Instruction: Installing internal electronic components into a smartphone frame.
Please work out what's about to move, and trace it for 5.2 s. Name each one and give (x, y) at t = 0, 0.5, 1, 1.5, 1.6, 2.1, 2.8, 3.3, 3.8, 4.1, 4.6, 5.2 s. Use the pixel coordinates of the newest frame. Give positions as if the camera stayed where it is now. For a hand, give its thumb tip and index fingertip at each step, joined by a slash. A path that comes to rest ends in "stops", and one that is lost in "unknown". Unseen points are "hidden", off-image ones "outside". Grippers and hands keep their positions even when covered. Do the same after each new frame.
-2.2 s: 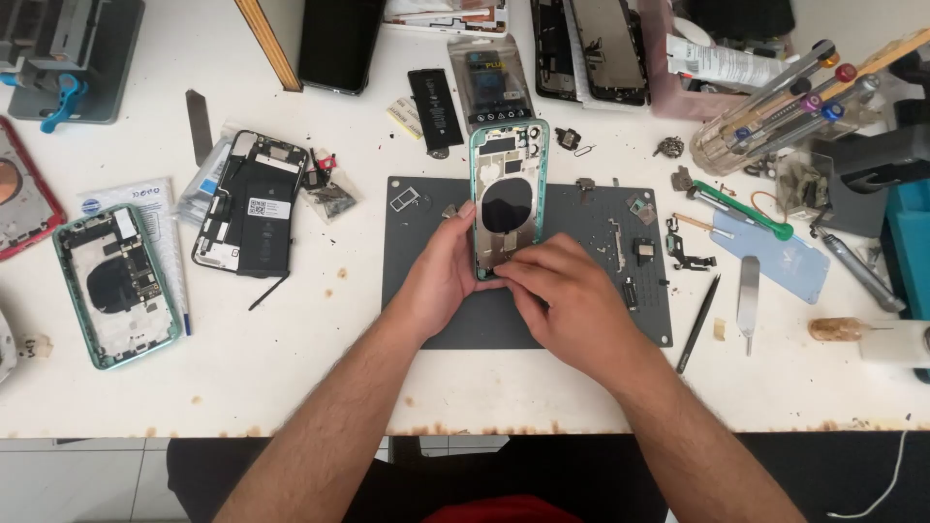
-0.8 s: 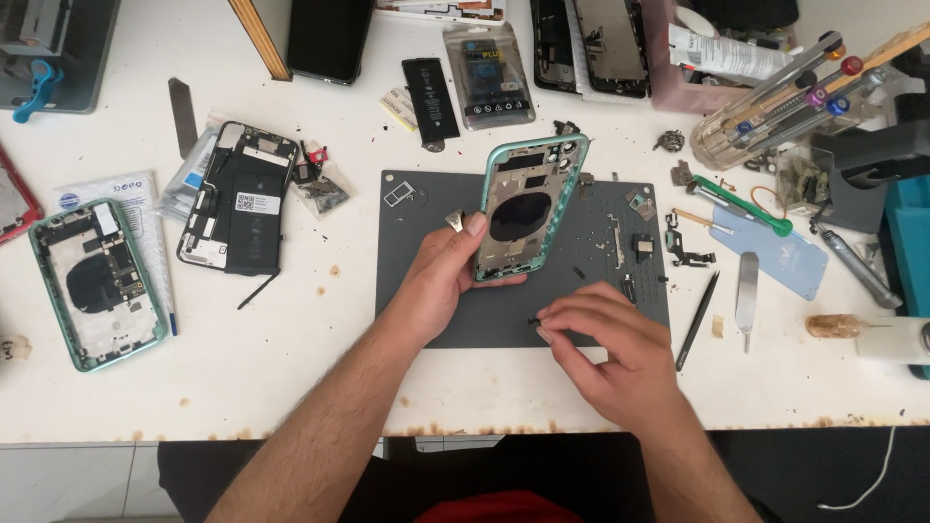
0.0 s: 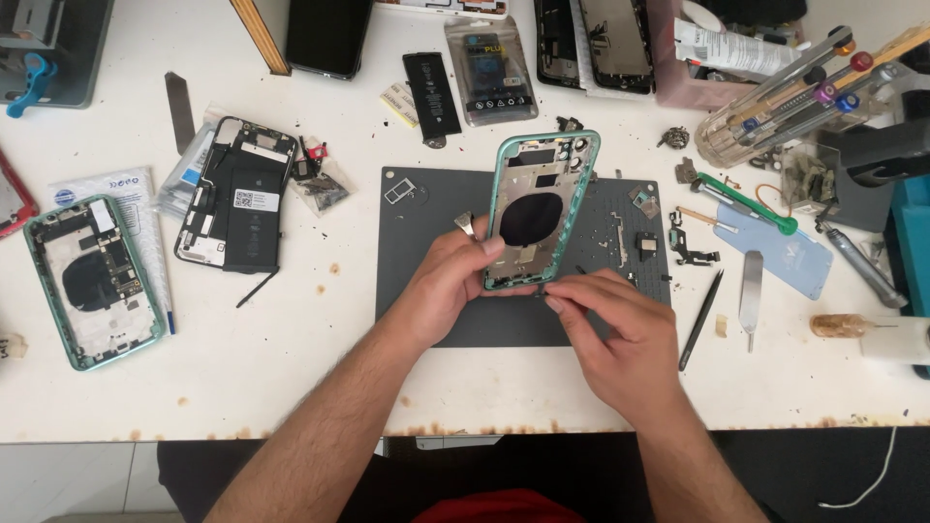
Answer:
tiny black plastic part: (542, 292) (536, 287) (538, 290) (540, 289) (536, 286) (508, 289) (547, 278) (508, 287) stops
left hand: (501, 241)/(533, 232) (497, 279)/(536, 237) (497, 286)/(538, 239) (501, 291)/(545, 238) (500, 291)/(545, 235) (499, 288)/(537, 238) (495, 289)/(542, 227) (496, 291)/(538, 233) (499, 291)/(538, 242) (495, 287)/(534, 244) (495, 287)/(539, 222) (497, 285)/(531, 212)
right hand: (555, 298)/(544, 290) (548, 292)/(538, 275) (542, 301)/(539, 280) (545, 297)/(542, 281) (546, 293)/(543, 279) (530, 291)/(514, 288) (554, 283)/(556, 269) (534, 289)/(519, 284) (522, 291)/(511, 285) (523, 288)/(512, 284) (545, 288)/(520, 280) (543, 300)/(517, 290)

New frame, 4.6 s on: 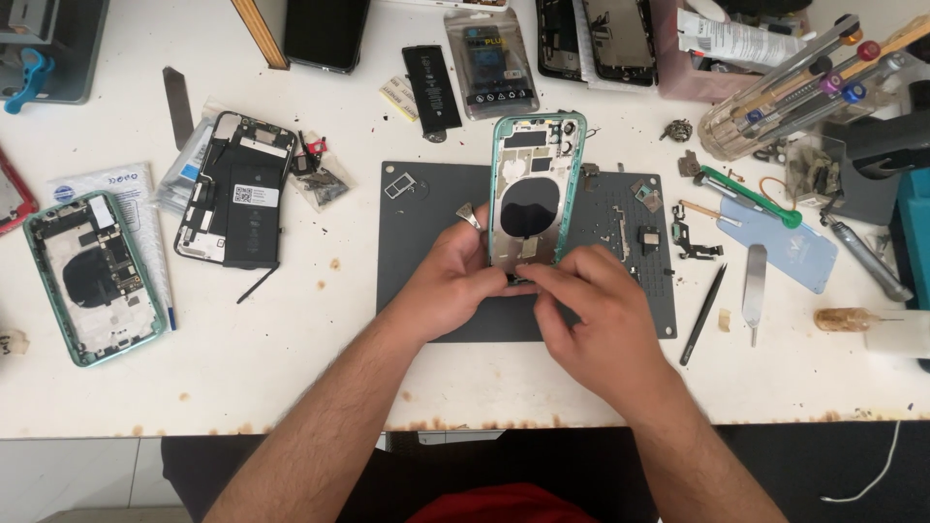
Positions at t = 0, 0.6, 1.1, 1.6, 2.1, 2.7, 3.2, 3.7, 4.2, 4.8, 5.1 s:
left hand: (496, 281)/(540, 216) (498, 280)/(532, 205) (495, 281)/(528, 204) (492, 280)/(529, 205) (492, 281)/(533, 212) (507, 277)/(533, 209) (505, 278)/(525, 201) (488, 287)/(528, 200) (486, 291)/(535, 220) (491, 292)/(537, 232) (491, 291)/(538, 233)
right hand: (546, 282)/(521, 274) (545, 295)/(518, 284) (550, 291)/(522, 276) (538, 289)/(513, 280) (524, 286)/(513, 279) (572, 269)/(577, 233) (591, 254)/(599, 217) (591, 257)/(594, 232) (534, 283)/(519, 271) (523, 288)/(511, 275) (520, 289)/(511, 278)

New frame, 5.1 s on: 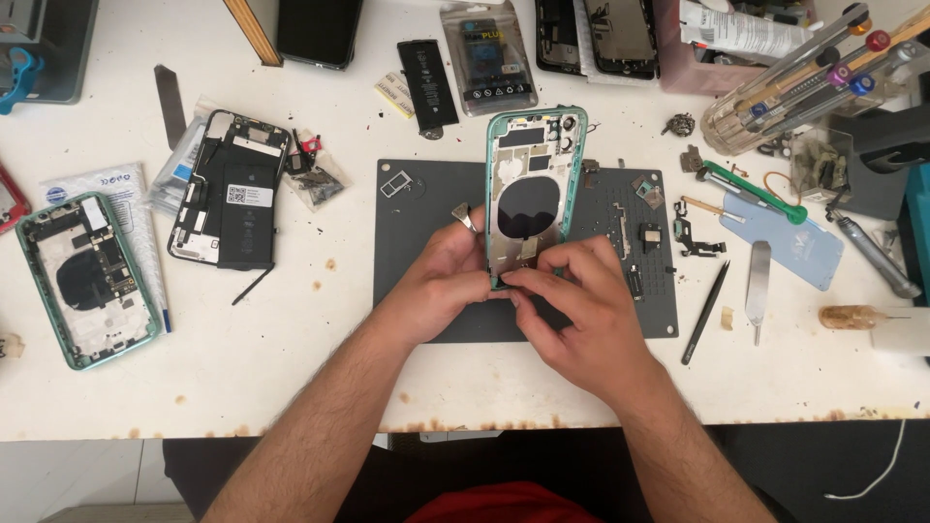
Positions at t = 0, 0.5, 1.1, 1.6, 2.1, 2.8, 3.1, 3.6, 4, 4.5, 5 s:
teal empty phone housing: (533, 198) (532, 197) (529, 197) (518, 188) (515, 189) (519, 192) (517, 190) (517, 192) (521, 198) stops
tiny black plastic part: (501, 280) (498, 281) (518, 277) (558, 293) (544, 299) stops
black charging port flex cable: (695, 240) (695, 240) (695, 240) (695, 240) (695, 240) (695, 240) (702, 239) (732, 219) (529, 270) stops
left hand: (488, 292)/(535, 232) (487, 290)/(529, 231) (492, 290)/(541, 217) (502, 281)/(519, 199) (500, 282)/(517, 199) (511, 276)/(520, 200) (513, 275)/(519, 199) (487, 275)/(520, 195) (477, 284)/(527, 205) (473, 285)/(526, 208) (476, 291)/(529, 211)
right hand: (517, 289)/(508, 278) (512, 289)/(507, 283) (529, 278)/(526, 275) (566, 303)/(562, 294) (561, 304)/(552, 298) (724, 249)/(727, 236) (713, 250)/(712, 246) (765, 214)/(769, 209) (571, 247)/(557, 229) (554, 248)/(538, 242) (555, 249)/(534, 243)

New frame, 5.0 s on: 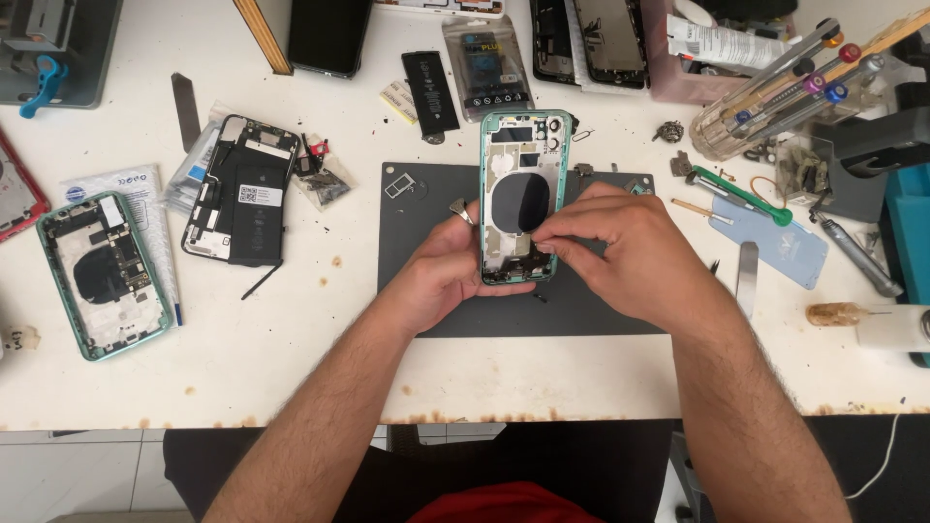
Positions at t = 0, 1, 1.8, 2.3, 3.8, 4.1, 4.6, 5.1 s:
teal empty phone housing: (522, 198) (525, 197) (500, 182) (517, 164) (506, 171) stops
black charging port flex cable: (522, 264) (522, 265) (582, 316) (582, 312) (502, 233) stops
left hand: (475, 284)/(526, 208) (477, 285)/(528, 210) (473, 264)/(502, 191) (466, 255)/(521, 181) (459, 247)/(508, 187) stops
right hand: (550, 243)/(530, 237) (553, 242)/(530, 235) (611, 307)/(595, 289) (604, 295)/(591, 275) (540, 206)/(521, 203) (536, 210)/(517, 210) stops

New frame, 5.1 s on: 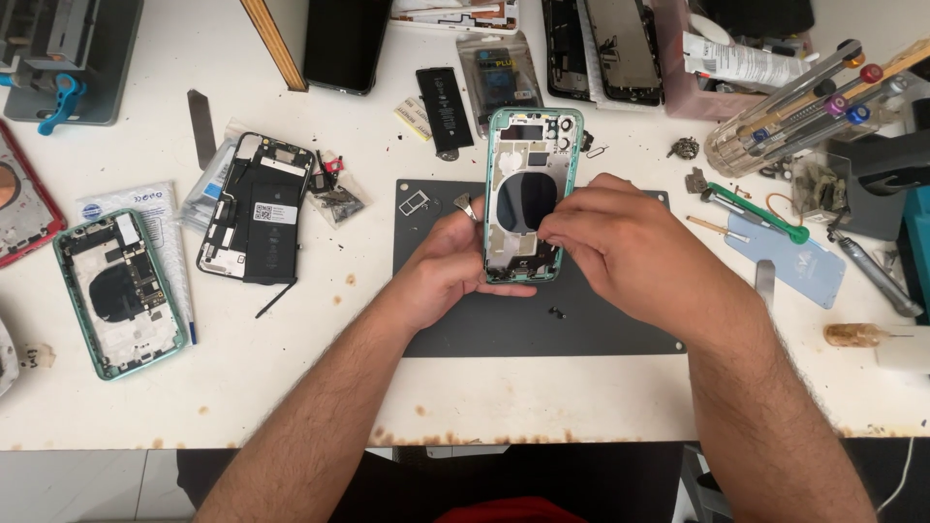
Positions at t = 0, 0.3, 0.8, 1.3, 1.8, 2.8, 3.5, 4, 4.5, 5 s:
black charging port flex cable: (527, 263) (528, 264) (530, 264) (531, 261) (534, 264) (537, 268) (722, 263) (732, 291) stops
left hand: (482, 271)/(529, 212) (488, 275)/(529, 216) (499, 275)/(533, 208) (499, 273)/(531, 210) (500, 275)/(533, 210) (492, 278)/(533, 211) (497, 265)/(524, 200) (491, 275)/(525, 213) (488, 283)/(529, 210) (486, 285)/(530, 205)
right hand: (555, 239)/(540, 235) (561, 238)/(536, 235) (563, 234)/(538, 233) (574, 261)/(574, 242) (561, 250)/(556, 224) (572, 240)/(563, 233) (771, 258)/(769, 251) (783, 291)/(771, 287) (584, 325)/(571, 312) (571, 321)/(564, 312)

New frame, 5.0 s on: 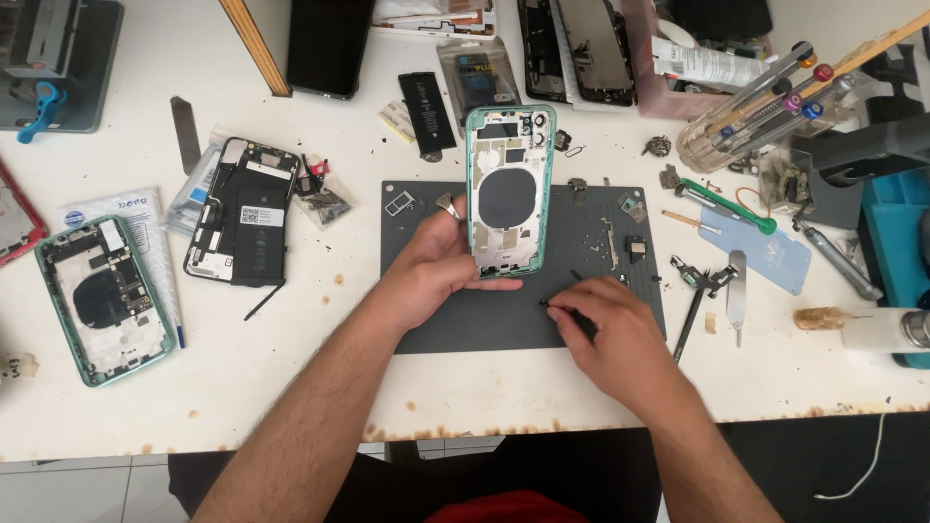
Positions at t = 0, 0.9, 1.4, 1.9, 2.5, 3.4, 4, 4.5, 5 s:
teal empty phone housing: (509, 192) (517, 197) (523, 200) stops
tiny black plastic part: (545, 302) (488, 276) (495, 279) stops
left hand: (472, 278)/(513, 200) (482, 280)/(521, 218) (482, 284)/(524, 218) (491, 282)/(527, 217) (484, 282)/(523, 210) (489, 283)/(526, 211) (492, 287)/(529, 208) (485, 284)/(526, 209) (483, 290)/(530, 210)
right hand: (556, 312)/(549, 304) (503, 278)/(497, 278) (506, 284)/(496, 276) (507, 281)/(499, 276) (510, 286)/(503, 282) (508, 279)/(501, 275) (513, 285)/(502, 283) stops

